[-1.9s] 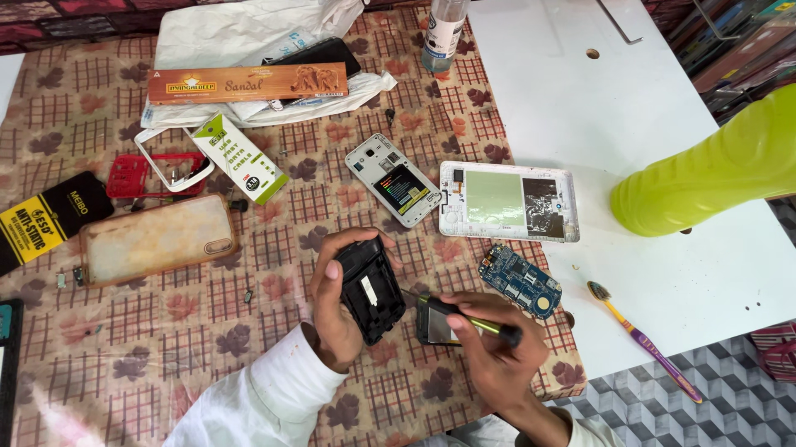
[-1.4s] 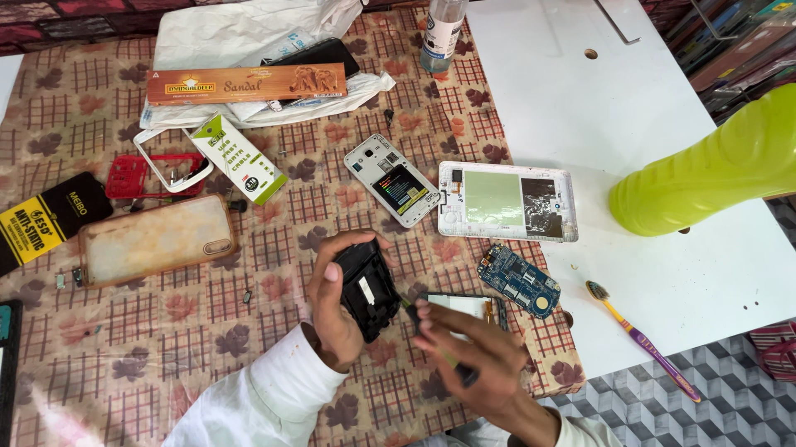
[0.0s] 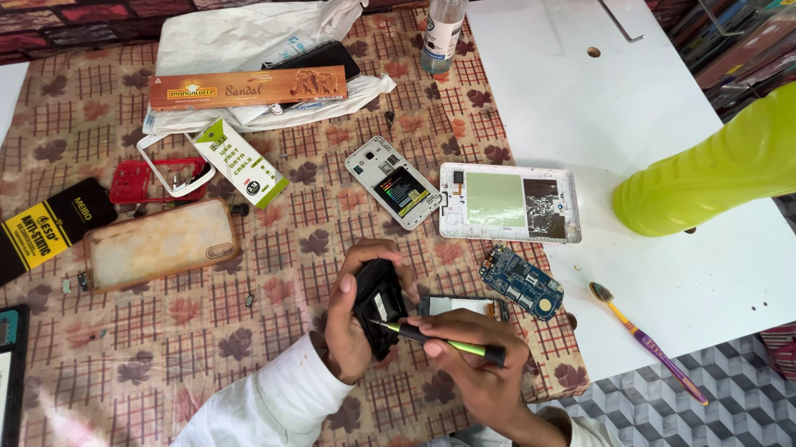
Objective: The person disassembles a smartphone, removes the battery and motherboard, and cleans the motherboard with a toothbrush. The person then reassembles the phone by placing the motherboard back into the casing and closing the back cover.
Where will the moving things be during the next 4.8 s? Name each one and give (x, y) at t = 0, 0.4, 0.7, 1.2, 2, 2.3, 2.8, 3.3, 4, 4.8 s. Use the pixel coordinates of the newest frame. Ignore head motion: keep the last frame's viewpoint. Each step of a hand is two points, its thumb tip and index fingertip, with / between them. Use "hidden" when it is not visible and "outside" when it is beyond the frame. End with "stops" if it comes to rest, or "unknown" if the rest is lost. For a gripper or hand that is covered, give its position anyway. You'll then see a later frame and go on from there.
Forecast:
black phone back casing: (378, 305) (381, 308) (380, 306) (369, 298) (370, 293) (384, 281) (366, 284) stops
green and black screwdriver: (448, 343) (449, 344) (446, 345) (444, 350) (588, 286) (603, 285) (596, 290) (550, 305) (553, 304) (513, 326)
left hand: (344, 278)/(395, 262) (344, 262)/(395, 257) (342, 260)/(393, 254) (329, 259)/(373, 243) (386, 257)/(386, 243) (414, 273)/(409, 243) (449, 356)/(449, 291) (454, 354)/(457, 285) (452, 354)/(470, 305) (452, 351)/(468, 304)
right hand: (431, 344)/(429, 328) (436, 344)/(432, 328) (433, 347)/(428, 331) (431, 349)/(425, 336) (582, 283)/(629, 256) (602, 279)/(649, 259) (592, 286)/(638, 268) (547, 310)/(592, 292) (549, 305)/(597, 293) (526, 338)/(515, 330)

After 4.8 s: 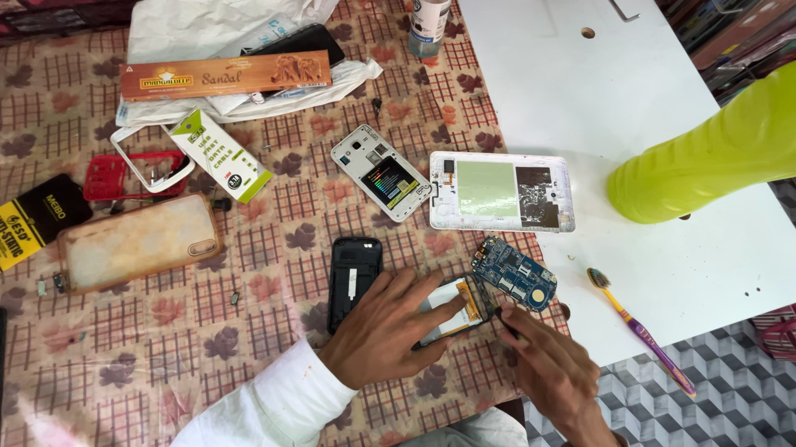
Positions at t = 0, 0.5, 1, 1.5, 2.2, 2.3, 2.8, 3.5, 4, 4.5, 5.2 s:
green and black screwdriver: (504, 320) (500, 327) (508, 319) (564, 316) (534, 342) (538, 341) (556, 335) (533, 330) (586, 253) (535, 263) (546, 268)
phone front frame with display: (449, 310) (449, 310) (451, 309) (453, 309) (450, 308) (449, 309) (452, 308) (451, 307) (450, 308) (451, 308) (430, 262)
left hand: (442, 347)/(458, 300) (444, 346)/(459, 298) (445, 347)/(461, 301) (445, 347)/(459, 301) (444, 346)/(460, 300) (443, 347)/(458, 301) (444, 348)/(459, 300) (444, 349)/(458, 301) (444, 347)/(457, 301) (445, 349)/(457, 301) (421, 298)/(420, 254)
right hand: (517, 332)/(505, 325) (503, 358)/(513, 348) (519, 324)/(515, 319) (535, 316)/(591, 297) (518, 333)/(546, 334) (516, 325)/(533, 320) (530, 330)/(568, 320) (520, 329)/(542, 319) (583, 268)/(591, 247) (515, 298)/(535, 250) (529, 295)/(538, 258)

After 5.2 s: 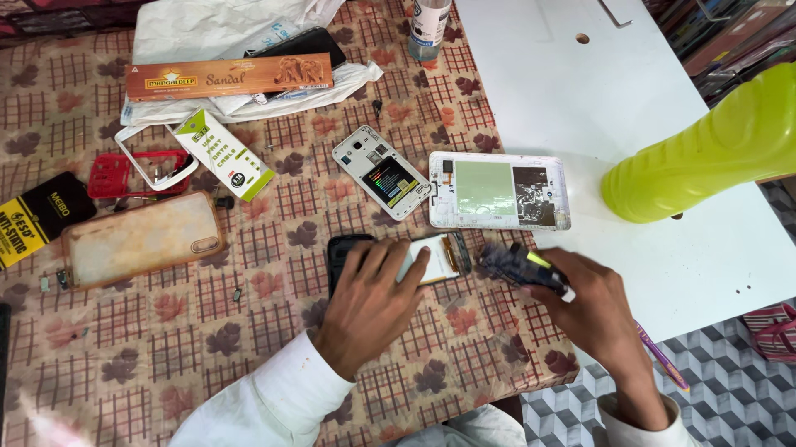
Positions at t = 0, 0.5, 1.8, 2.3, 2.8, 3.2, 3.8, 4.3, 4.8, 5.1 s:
green and black screwdriver: (544, 264) (481, 299) (506, 266) stops
blue motherboard: (512, 266) (451, 323) (452, 316) (454, 317) (443, 320) (441, 319) (441, 321) (443, 320) (438, 323) (433, 330)
yellow and purple toothbrush: (645, 339) (645, 339) (649, 344) (565, 344) (508, 345) (526, 361) (514, 351) (504, 356) (486, 342) (473, 329)
left hand: (421, 294)/(420, 251) (410, 284)/(421, 252) (444, 355)/(455, 273) (441, 357)/(438, 295) (423, 360)/(407, 322) (424, 361)/(405, 322) (423, 365)/(408, 324) (419, 362)/(405, 320) (413, 362)/(400, 305) (414, 359)/(398, 303)
right hand: (527, 291)/(535, 254) (466, 328)/(469, 290) (596, 294)/(610, 276) (549, 333)/(553, 313) (504, 360)/(483, 318) (510, 369)/(486, 334) (505, 374)/(483, 341) (492, 389)/(470, 349) (483, 372)/(451, 335) (456, 362)/(434, 323)

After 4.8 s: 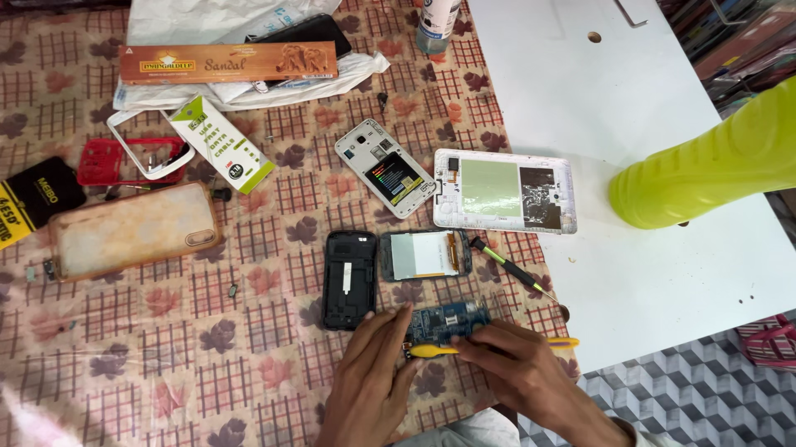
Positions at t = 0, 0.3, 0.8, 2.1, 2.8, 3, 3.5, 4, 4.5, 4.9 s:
yellow and purple toothbrush: (495, 346) (484, 333) (513, 337) (512, 334) (511, 334) (512, 336) (504, 342) (502, 365) (489, 356) (493, 357)
left hand: (418, 363)/(406, 304) (419, 360)/(405, 303) (420, 365)/(400, 310) (391, 345)/(387, 341) (408, 355)/(404, 341) (406, 357)/(406, 344) (409, 360)/(407, 342) (413, 368)/(410, 348) (412, 371)/(406, 358) (412, 370)/(405, 354)
right hand: (488, 375)/(457, 337) (462, 364)/(441, 324) (494, 349)/(481, 325) (491, 342)/(480, 322) (491, 343)/(478, 321) (494, 349)/(479, 322) (494, 357)/(474, 328) (495, 394)/(469, 348) (478, 405)/(451, 349) (486, 395)/(456, 352)

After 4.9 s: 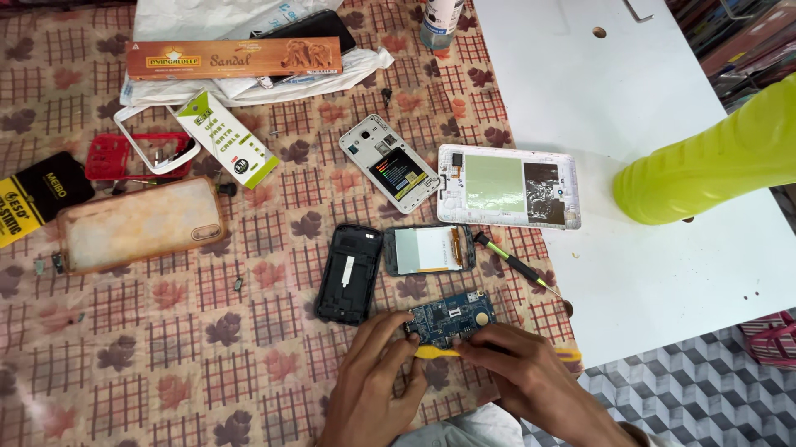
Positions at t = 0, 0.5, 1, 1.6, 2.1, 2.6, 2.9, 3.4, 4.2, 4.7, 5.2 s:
yellow and purple toothbrush: (498, 354) (504, 351) (495, 372) (465, 373) (465, 373) (462, 370) (474, 387) (457, 364) (469, 371) (463, 360) (464, 360)
right hand: (490, 392)/(460, 349) (507, 375)/(473, 335) (482, 374)/(467, 339) (465, 384)/(457, 354) (463, 386)/(458, 361) (461, 385)/(455, 357) (468, 394)/(465, 369) (456, 376)/(450, 348) (467, 382)/(458, 356) (460, 364)/(450, 339) (466, 375)/(454, 348)

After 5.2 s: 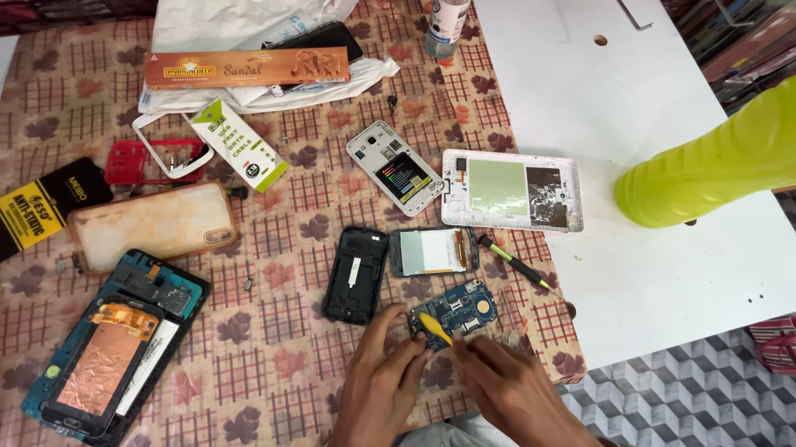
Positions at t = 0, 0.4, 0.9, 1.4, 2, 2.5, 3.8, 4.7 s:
yellow and purple toothbrush: (466, 359) (448, 349) (466, 359) (481, 379) (475, 391) (477, 388) (487, 371) (491, 364)
right hand: (469, 375)/(457, 347) (450, 360)/(434, 328) (463, 371)/(452, 345) (472, 387)/(467, 368) (472, 399)/(466, 378) (471, 391)/(466, 369) (483, 377)/(481, 357) (492, 372)/(486, 348)

